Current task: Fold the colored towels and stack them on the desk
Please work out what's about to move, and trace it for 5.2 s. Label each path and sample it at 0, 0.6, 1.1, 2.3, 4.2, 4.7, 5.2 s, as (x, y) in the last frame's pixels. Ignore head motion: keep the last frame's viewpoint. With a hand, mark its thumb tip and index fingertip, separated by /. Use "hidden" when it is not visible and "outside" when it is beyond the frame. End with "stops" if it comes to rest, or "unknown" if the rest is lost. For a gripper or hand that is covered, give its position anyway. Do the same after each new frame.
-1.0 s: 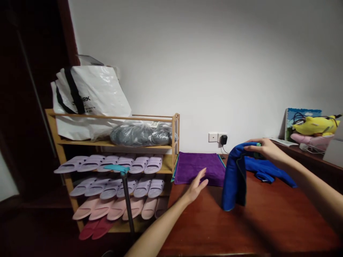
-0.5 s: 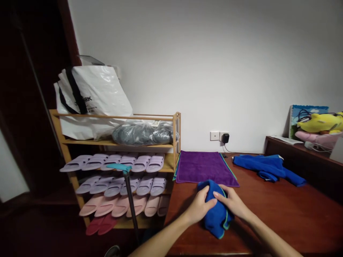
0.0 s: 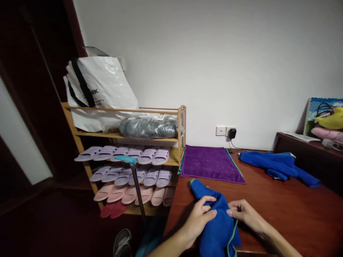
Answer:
blue towel with green trim: (217, 221) (229, 219) (226, 223) (226, 230) (261, 225) (250, 215) (240, 221)
left hand: (219, 212)/(216, 198) (218, 214)/(223, 206) (224, 242)/(216, 230) (202, 226)/(213, 213) (208, 220)/(218, 206) (173, 205)/(181, 201) (197, 195)/(204, 188)
right hand: (226, 210)/(225, 217) (241, 182)/(239, 182) (235, 195)/(235, 199) (258, 205)/(255, 207) unknown

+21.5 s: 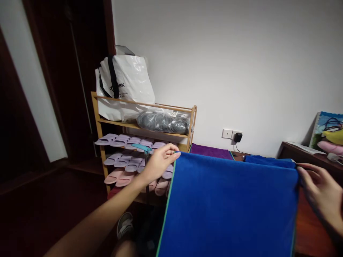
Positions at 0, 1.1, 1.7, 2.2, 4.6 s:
blue towel with green trim: (232, 207) (217, 200) (223, 222) (220, 231) (235, 182)
stack of folded purple towels: (212, 152) (212, 152) (219, 168) (222, 183) hidden
left hand: (180, 155)/(177, 156) (205, 172)/(203, 164) (206, 189)/(205, 177) (187, 206)/(194, 196) (184, 138)/(183, 140)
right hand: (307, 172)/(309, 165) (229, 175)/(229, 168) (237, 193)/(236, 183) (261, 228)/(254, 216) unknown

